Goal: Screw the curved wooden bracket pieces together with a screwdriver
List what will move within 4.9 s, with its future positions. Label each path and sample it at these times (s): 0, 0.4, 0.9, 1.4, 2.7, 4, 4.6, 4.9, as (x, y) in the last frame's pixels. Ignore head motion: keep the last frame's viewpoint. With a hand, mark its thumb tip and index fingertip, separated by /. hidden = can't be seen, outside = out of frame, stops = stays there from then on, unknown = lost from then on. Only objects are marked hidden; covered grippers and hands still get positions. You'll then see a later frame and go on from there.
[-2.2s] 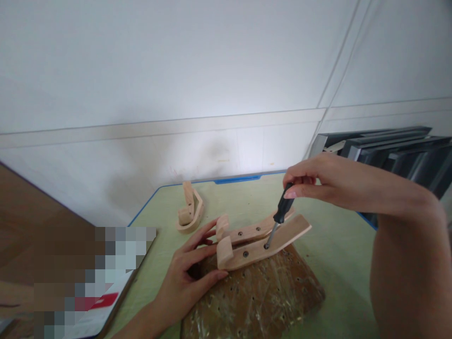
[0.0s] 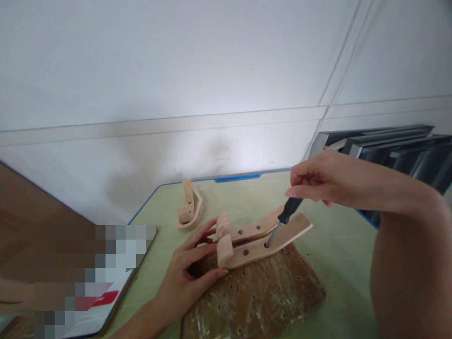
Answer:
right hand: (288, 193)/(308, 200) (288, 193)/(301, 204) (301, 197)/(279, 197) (294, 197)/(291, 200) (282, 195)/(324, 197) unknown

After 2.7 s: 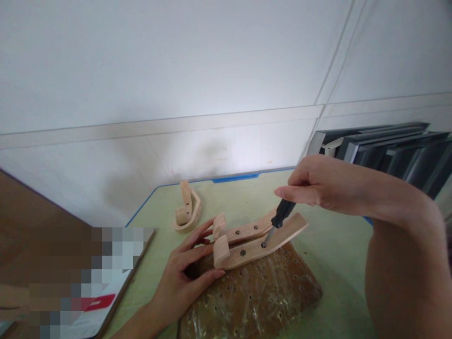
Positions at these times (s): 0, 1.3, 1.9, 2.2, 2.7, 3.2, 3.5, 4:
black-handled screwdriver: (280, 217) hidden (274, 214) (275, 213) (269, 211) (272, 214) stops

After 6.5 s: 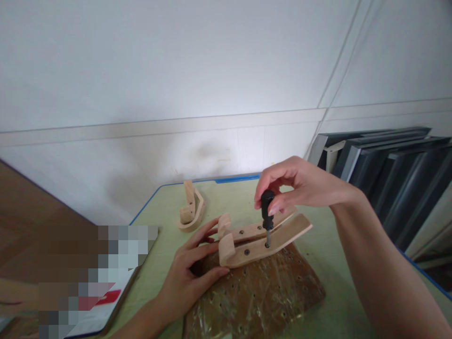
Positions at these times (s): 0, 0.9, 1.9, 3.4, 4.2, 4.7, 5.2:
black-handled screwdriver: (268, 218) (272, 217) (271, 222) (272, 217) (275, 224) (280, 223) (280, 221)
right hand: (268, 215)/(259, 205) (264, 198)/(280, 192) (284, 204)/(263, 203) (266, 207)/(281, 196) (283, 206)/(271, 216) (294, 206)/(278, 208) (289, 209)/(276, 198)

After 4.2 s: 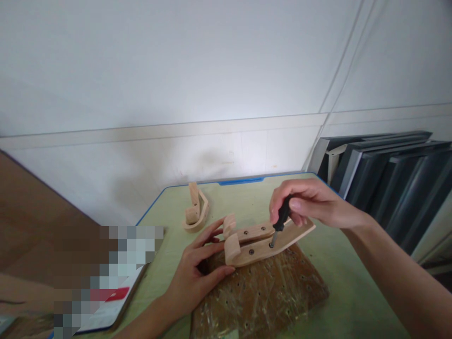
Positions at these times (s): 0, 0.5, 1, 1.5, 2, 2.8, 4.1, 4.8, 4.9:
black-handled screwdriver: (281, 220) (285, 220) (285, 218) (283, 217) (283, 215) (292, 225) (286, 220) (282, 217) (281, 217)
right hand: (288, 204)/(277, 213) (298, 204)/(283, 206) (293, 207)/(282, 198) (281, 204)/(288, 198) (277, 197)/(286, 195) (309, 216)/(292, 217) (298, 208)/(281, 208) (282, 211)/(283, 200) (278, 210)/(285, 200)

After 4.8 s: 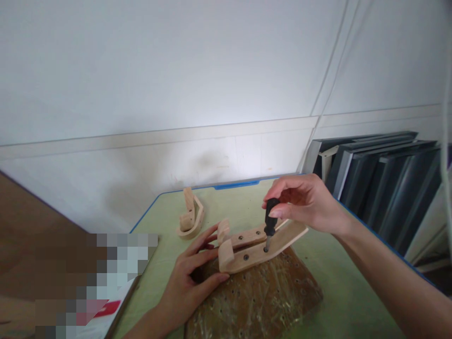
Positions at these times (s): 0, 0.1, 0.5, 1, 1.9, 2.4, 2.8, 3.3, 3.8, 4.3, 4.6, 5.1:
right hand: (270, 217)/(271, 206) (266, 216)/(273, 205) (263, 198)/(282, 198) (289, 225)/(271, 224) (272, 223)/(272, 213) (261, 214)/(274, 204) (261, 200)/(282, 199) (272, 222)/(270, 217) (293, 215)/(269, 214) (286, 214)/(267, 208) (282, 212)/(267, 206) (273, 204)/(275, 204)

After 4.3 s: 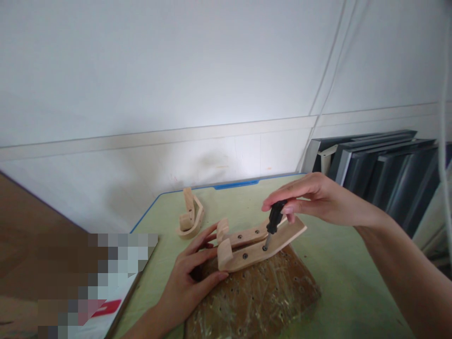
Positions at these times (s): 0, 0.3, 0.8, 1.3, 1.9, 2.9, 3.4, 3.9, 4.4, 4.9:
black-handled screwdriver: (273, 222) (273, 221) (274, 216) (275, 219) (279, 219) (280, 220) (279, 219) (282, 219) (282, 221) (281, 223)
right hand: (283, 212)/(264, 206) (279, 210)/(264, 204) (270, 202)/(272, 202) (269, 208)/(283, 206) (274, 203)/(293, 210) (287, 207)/(284, 210) (284, 206)/(290, 208) (282, 202)/(302, 209) (279, 213)/(281, 214) (292, 218)/(278, 220)

